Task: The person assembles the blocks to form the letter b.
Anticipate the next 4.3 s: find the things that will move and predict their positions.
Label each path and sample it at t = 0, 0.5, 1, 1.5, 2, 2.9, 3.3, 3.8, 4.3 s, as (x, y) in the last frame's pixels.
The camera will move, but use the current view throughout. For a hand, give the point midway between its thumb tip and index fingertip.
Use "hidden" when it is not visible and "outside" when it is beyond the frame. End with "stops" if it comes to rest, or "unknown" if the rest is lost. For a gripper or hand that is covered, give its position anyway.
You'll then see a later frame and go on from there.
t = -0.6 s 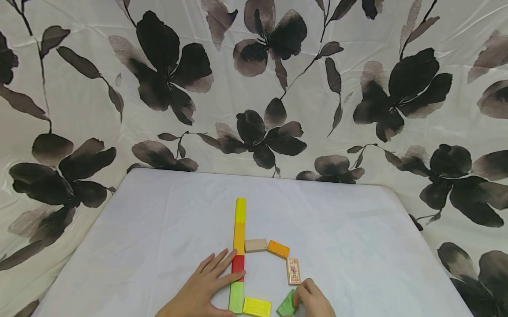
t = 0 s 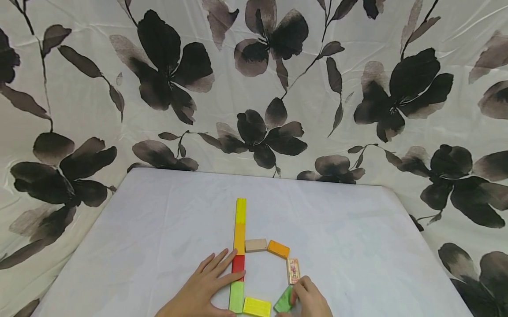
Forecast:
right hand: (275, 306) (273, 304) (272, 304) (276, 298) (288, 264) unknown

